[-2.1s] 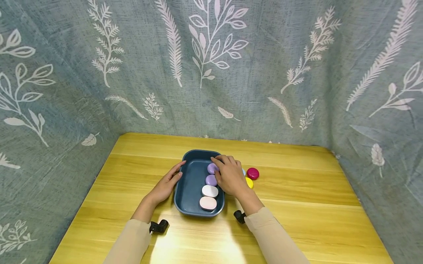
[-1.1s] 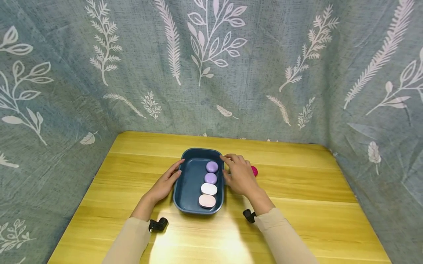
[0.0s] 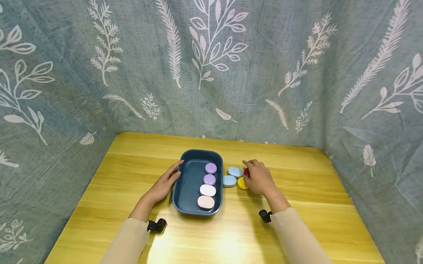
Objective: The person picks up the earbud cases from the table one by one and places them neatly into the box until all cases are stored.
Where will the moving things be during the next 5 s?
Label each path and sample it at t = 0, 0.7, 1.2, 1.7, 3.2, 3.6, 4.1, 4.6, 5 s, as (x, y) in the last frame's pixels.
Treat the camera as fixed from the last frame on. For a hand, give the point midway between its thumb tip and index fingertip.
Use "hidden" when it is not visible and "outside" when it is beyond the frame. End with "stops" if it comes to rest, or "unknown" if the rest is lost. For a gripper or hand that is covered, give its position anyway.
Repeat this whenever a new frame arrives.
round magenta earbud case: (248, 173) (249, 173) (249, 174) (250, 173) (249, 172) (248, 171) (243, 170) (239, 170) (236, 171)
right hand: (246, 167) (250, 169) (253, 170) (252, 171) (250, 169) (247, 169) (244, 168) (240, 169) (237, 169)

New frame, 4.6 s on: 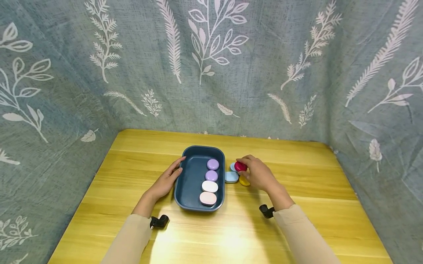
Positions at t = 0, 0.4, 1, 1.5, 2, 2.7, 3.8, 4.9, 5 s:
round magenta earbud case: (241, 166) (238, 167) (232, 168) (227, 169) (223, 170) (216, 172) (200, 183) (192, 194) (192, 194)
right hand: (241, 165) (239, 166) (233, 167) (227, 168) (225, 169) (218, 172) (202, 182) (195, 191) (195, 191)

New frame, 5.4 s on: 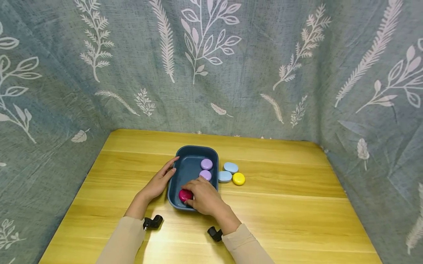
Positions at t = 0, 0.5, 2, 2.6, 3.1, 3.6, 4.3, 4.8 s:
right hand: (189, 192) (189, 193) (189, 190) (206, 177) (217, 174) (227, 172) (236, 172) (238, 172)

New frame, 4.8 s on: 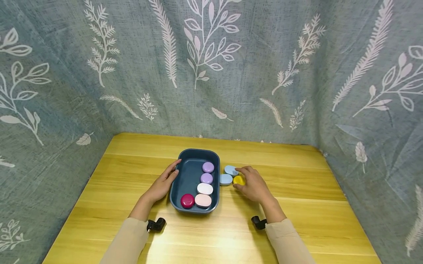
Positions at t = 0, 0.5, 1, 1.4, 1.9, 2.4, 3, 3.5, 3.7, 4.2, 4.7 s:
round yellow earbud case: (239, 180) (239, 182) (238, 183) (238, 182) (239, 183) (237, 180) (230, 176) (223, 173) (219, 173) (211, 172) (204, 174)
right hand: (238, 175) (239, 177) (239, 178) (240, 178) (240, 180) (239, 177) (231, 173) (224, 171) (221, 170) (213, 171) (206, 172)

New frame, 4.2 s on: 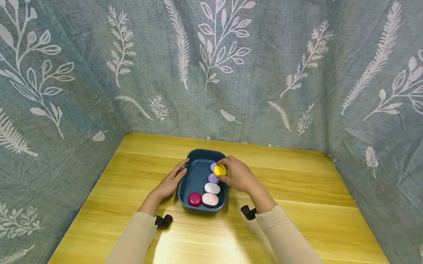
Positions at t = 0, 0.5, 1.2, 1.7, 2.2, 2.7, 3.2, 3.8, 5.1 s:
round yellow earbud case: (220, 170) (213, 171) (206, 174) (202, 176) (198, 180) (197, 182) stops
right hand: (221, 171) (214, 172) (208, 175) (204, 175) (201, 178) (199, 179) (198, 180) stops

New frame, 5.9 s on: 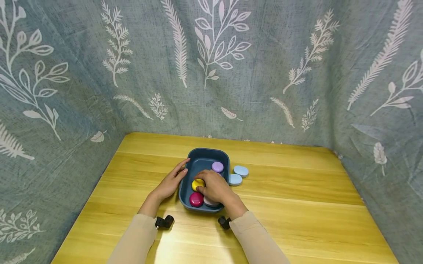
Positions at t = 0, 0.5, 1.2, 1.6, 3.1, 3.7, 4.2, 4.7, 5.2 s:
right hand: (200, 180) (202, 180) (207, 178) (211, 176) (227, 170) (234, 167) (236, 168) (236, 172) (235, 174)

